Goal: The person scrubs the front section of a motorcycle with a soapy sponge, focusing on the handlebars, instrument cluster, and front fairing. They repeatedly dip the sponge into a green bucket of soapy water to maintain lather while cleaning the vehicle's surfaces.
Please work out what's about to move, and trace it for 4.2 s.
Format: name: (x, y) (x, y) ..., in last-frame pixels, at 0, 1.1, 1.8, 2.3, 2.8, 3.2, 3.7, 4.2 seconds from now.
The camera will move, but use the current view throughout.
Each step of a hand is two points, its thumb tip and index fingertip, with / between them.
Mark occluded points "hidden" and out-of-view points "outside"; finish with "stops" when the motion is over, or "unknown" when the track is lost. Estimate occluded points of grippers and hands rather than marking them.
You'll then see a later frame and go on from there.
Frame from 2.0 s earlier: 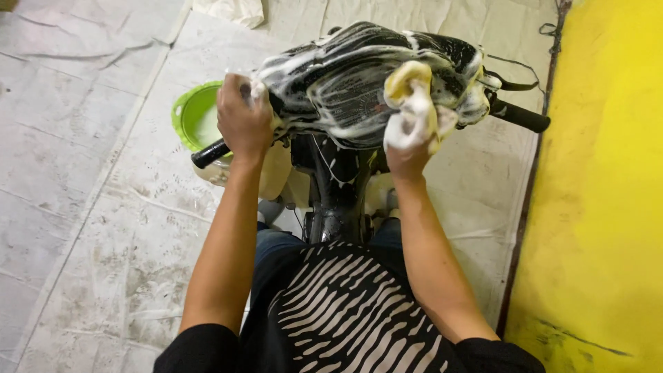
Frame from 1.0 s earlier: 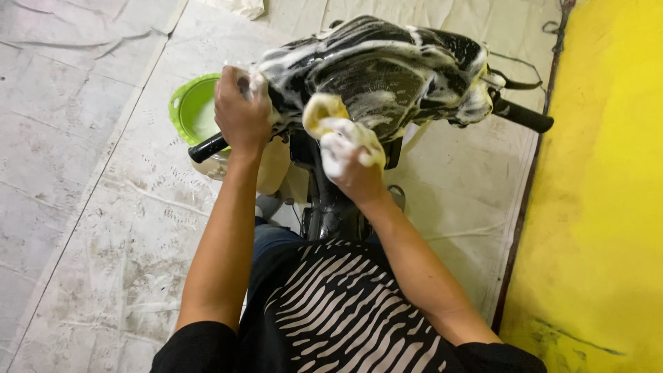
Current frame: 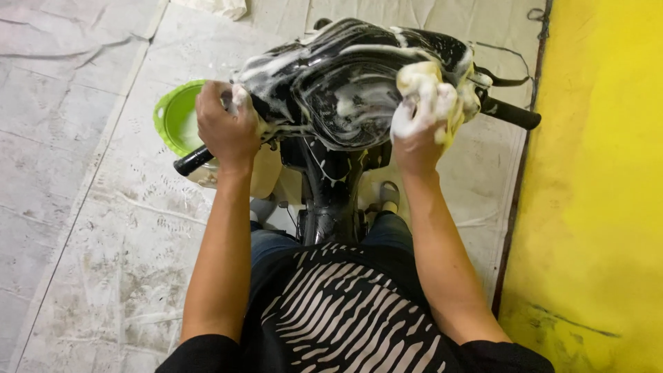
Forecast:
yellow soapy sponge: (428, 91) (462, 40) (442, 51) (311, 33) (353, 115) (273, 99) (275, 104) (266, 127)
left hand: (239, 89)/(233, 95) (242, 68)/(237, 74) (249, 67)/(239, 43) (233, 61)/(243, 52) (235, 66)/(241, 51) (228, 61)/(244, 43) (217, 56)/(241, 58) (178, 63)/(236, 64)
right hand: (414, 87)/(419, 80) (452, 50)/(435, 38) (436, 33)/(424, 39) (287, 46)/(288, 44) (333, 108)/(333, 99) (257, 115)/(250, 102) (250, 108)/(251, 101) (262, 132)/(250, 124)

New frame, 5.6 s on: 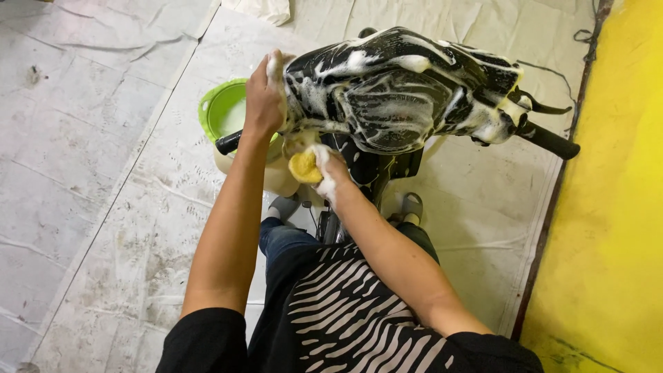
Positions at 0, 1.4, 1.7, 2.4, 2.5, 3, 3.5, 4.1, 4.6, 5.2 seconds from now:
yellow soapy sponge: (306, 157) (324, 161) (327, 160) (331, 162) (330, 161) (332, 161) (327, 164) (341, 125) (471, 95) (463, 133)
left hand: (274, 55)/(294, 57) (272, 57)/(290, 58) (271, 56)/(289, 59) (270, 57)/(288, 59) (271, 56)/(291, 59) (276, 57)/(290, 58) (272, 56)/(288, 59) (274, 54)/(291, 58) (278, 54)/(293, 57) (302, 89)/(293, 66)
right hand: (319, 154)/(312, 149) (334, 145)/(329, 142) (337, 142)/(331, 138) (338, 139)/(337, 135) (343, 141)/(339, 132) (346, 145)/(343, 137) (337, 145)/(334, 129) (348, 120)/(353, 107) (459, 86)/(453, 95) (454, 132)/(463, 128)

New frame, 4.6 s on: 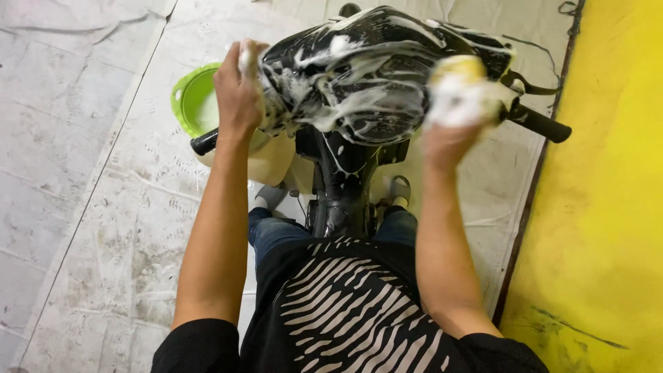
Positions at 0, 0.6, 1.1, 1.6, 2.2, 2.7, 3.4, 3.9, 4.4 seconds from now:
yellow soapy sponge: (460, 89) (450, 126) (433, 139) (411, 144) (422, 148) (440, 147) (450, 149) (431, 141) (430, 151)
black motorcycle handlebar with instrument cowl: (379, 79) (387, 87) (389, 87) (390, 81) (394, 84) (392, 84) (389, 84) (389, 84) (385, 88)
left hand: (250, 47)/(268, 48) (279, 84)/(268, 59) (418, 91)/(423, 62) (410, 90)/(413, 61) stops
right hand: (447, 79)/(440, 89) (442, 125)/(450, 120) (439, 140)/(444, 136) (406, 142)/(404, 143) (435, 136)/(426, 135) (452, 144)/(452, 138) (467, 145)/(465, 135) (432, 131)/(432, 129) (437, 139)/(438, 130)

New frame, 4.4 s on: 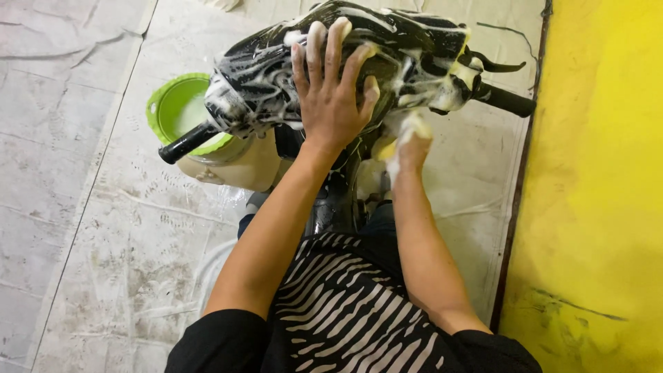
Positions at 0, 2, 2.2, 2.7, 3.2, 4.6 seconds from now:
yellow soapy sponge: (404, 137) (379, 71) (377, 42) (348, 37) (318, 23) (451, 24)
black motorcycle handlebar with instrument cowl: (344, 75) (336, 68) (335, 67) (335, 70) (333, 66) (340, 65)
left hand: (369, 74)/(367, 43) (236, 78)/(214, 50) (233, 70)/(217, 43) (226, 72)/(209, 52) (207, 56)/(213, 58) (202, 58)/(215, 48)
right hand: (409, 124)/(410, 115) (374, 72)/(379, 71) (363, 70)/(391, 27) (334, 38)/(349, 41) (289, 36)/(307, 40) (444, 29)/(449, 5)

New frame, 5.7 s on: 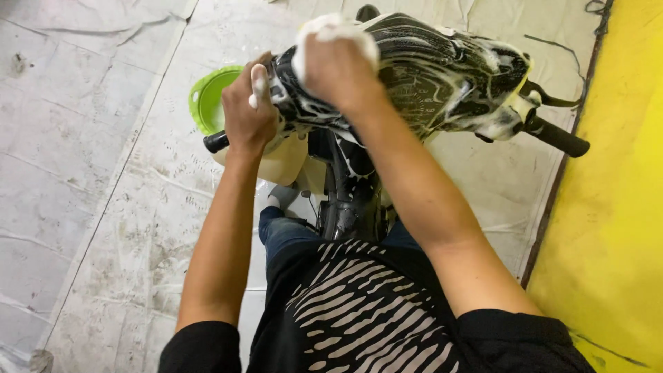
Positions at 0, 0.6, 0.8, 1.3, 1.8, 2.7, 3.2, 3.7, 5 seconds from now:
yellow soapy sponge: (336, 41) (310, 94) (284, 66) (305, 139) (307, 155) (318, 164) (311, 139) (280, 81) (275, 111)
black motorcycle handlebar with instrument cowl: (400, 79) (396, 85) (395, 87) (395, 89) (394, 88) (393, 89) (395, 86) (388, 89) (393, 82)
left hand: (259, 66)/(270, 57) (215, 74)/(253, 99) (211, 71)/(244, 90) (243, 66)/(257, 71) (274, 65)/(275, 53) (302, 142)/(270, 65) (300, 142)/(269, 64) (291, 122)/(244, 90) (258, 115)/(250, 129)
right hand: (322, 69)/(322, 54) (290, 113)/(282, 91) (266, 78)/(275, 87) (293, 138)/(286, 130) (301, 147)/(304, 149) (326, 156)/(328, 140) (296, 128)/(303, 121) (273, 66)/(269, 62) (262, 116)/(275, 115)

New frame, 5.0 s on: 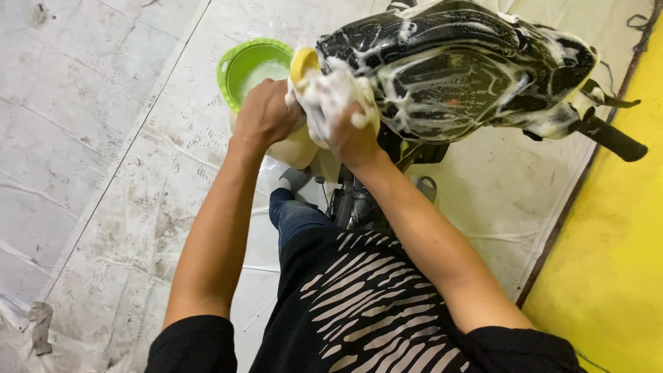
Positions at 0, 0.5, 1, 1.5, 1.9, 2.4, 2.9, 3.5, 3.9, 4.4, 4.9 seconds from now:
yellow soapy sponge: (327, 89) (336, 69) (369, 120) (362, 137) (272, 125) (297, 137) (349, 168) (526, 91) (592, 92) (605, 152) (578, 170)
black motorcycle handlebar with instrument cowl: (450, 73) (453, 73) (451, 79) (446, 76) (447, 74) (446, 79) (448, 77) (457, 79) (468, 80) (454, 75) (431, 70)
left hand: (302, 92)/(290, 106) (296, 85)/(291, 94) (312, 85)/(303, 94) (267, 116)/(266, 119) (230, 108)/(250, 108) (273, 116)/(269, 118) (305, 111)/(299, 115) (469, 50)/(456, 12) (496, 42)/(487, 15) (570, 150)/(591, 101) (552, 149)/(588, 118)
right hand: (311, 93)/(328, 93) (300, 58)/(306, 71) (349, 109)/(354, 118) (348, 134)/(354, 138) (272, 136)/(276, 127) (313, 142)/(306, 136) (346, 148)/(346, 140) (510, 86)/(511, 63) (604, 78)/(595, 50) (587, 133)/(621, 133) (556, 178)/(566, 160)

